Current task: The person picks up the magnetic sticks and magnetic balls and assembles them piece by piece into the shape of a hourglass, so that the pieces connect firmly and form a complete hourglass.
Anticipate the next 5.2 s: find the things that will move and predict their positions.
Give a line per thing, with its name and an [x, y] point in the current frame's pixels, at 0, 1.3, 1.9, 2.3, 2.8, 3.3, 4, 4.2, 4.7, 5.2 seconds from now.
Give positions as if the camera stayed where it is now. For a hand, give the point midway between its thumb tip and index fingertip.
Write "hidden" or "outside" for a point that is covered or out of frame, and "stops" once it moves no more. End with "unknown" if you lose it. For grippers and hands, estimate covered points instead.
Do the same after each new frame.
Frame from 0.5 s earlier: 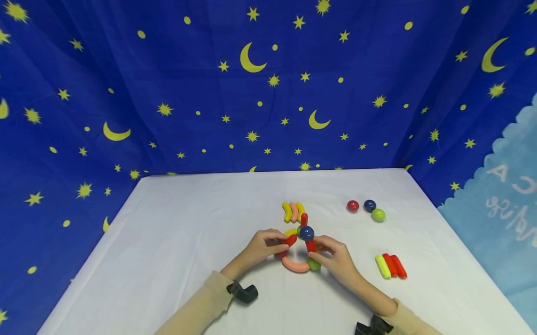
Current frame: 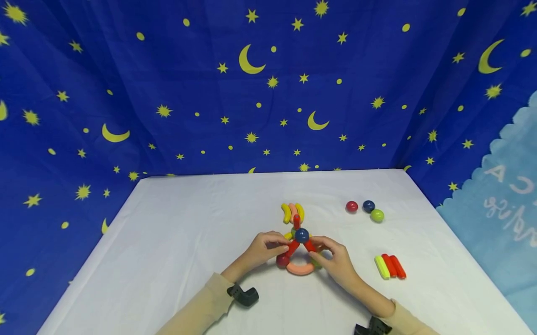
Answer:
red magnetic stick: [399, 267] [399, 267] [399, 267] [399, 267] [398, 267] [398, 266] [385, 244] [359, 230] [303, 216] [293, 219]
left hand: [287, 247] [281, 230] [287, 237] [285, 237] [280, 237] [278, 234] [284, 240] [284, 239] [283, 242] [283, 244]
right hand: [307, 247] [302, 234] [301, 236] [305, 233] [355, 233] [394, 258] [383, 239] [358, 225] [302, 212] [290, 217]

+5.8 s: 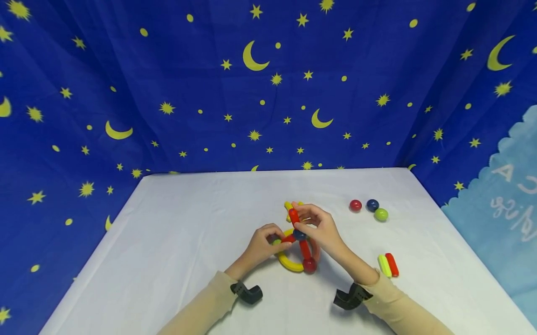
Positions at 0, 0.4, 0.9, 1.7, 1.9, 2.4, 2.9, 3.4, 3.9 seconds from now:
red magnetic stick: [393, 264] [393, 264] [393, 264] [387, 248] [370, 232] [325, 219] [311, 223] stops
right hand: [294, 217] [333, 222] [385, 246] [383, 238] [368, 225] [325, 215] [310, 220] [318, 211] [328, 202]

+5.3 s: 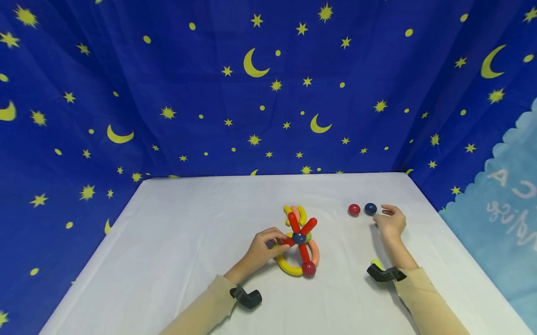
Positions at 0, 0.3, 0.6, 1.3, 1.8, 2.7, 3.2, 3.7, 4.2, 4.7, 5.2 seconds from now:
lime green magnetic ball: hidden [368, 205] [331, 197] [290, 205] [289, 206] [289, 207] [289, 208] [288, 209] stops
red magnetic ball: [354, 209] [354, 209] [354, 209] [354, 209] [354, 209] [354, 209] [351, 208] [341, 202] [325, 206] [320, 212] [319, 209]
left hand: [288, 244] [289, 244] [289, 244] [288, 244] [282, 219] [289, 206] [290, 206] [289, 209] stops
right hand: [377, 213] [363, 201] [327, 194] [287, 202] [287, 203] [343, 195] [344, 207] [336, 201] [320, 204] [313, 212] [314, 209]

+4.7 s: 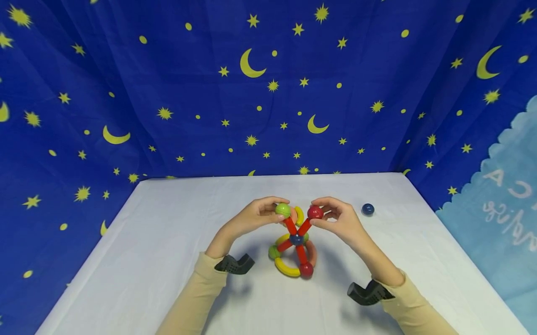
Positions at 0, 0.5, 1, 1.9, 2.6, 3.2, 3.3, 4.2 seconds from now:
yellow curved magnetic stick: [300, 215] [300, 215] [300, 215] [298, 213] [307, 191] [300, 189] [300, 189] [295, 199]
right hand: [310, 213] [311, 209] [316, 199] [298, 212] [308, 194] [301, 189] [301, 190] [294, 198]

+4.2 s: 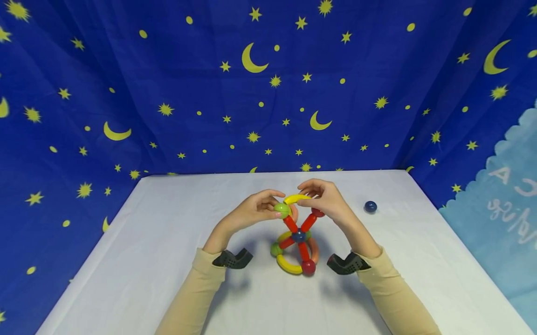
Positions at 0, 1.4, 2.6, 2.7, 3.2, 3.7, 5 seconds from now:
lime green magnetic ball: [283, 210] [281, 218] stops
red magnetic ball: [318, 212] [309, 200] stops
yellow curved magnetic stick: [298, 197] [291, 200] stops
lime green magnetic stick: hidden hidden [379, 270] [379, 270] [372, 263] [343, 229] [308, 230]
right hand: [296, 196] [303, 198] [361, 230] [366, 241] [368, 257] [339, 225] [318, 211]

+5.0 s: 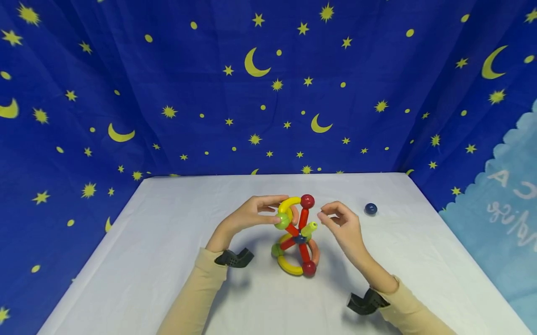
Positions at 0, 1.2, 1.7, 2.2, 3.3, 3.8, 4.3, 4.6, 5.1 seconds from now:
dark blue magnetic ball: [371, 209] [368, 202] [334, 203] [319, 220] stops
pink curved magnetic stick: [295, 215] [295, 215] [295, 215] [295, 215] [295, 215] [297, 211] [298, 212] [317, 205] [331, 194]
right hand: [318, 212] [363, 199] [331, 203] [312, 220] [299, 212] [297, 214] [306, 214] [313, 207] [325, 193]

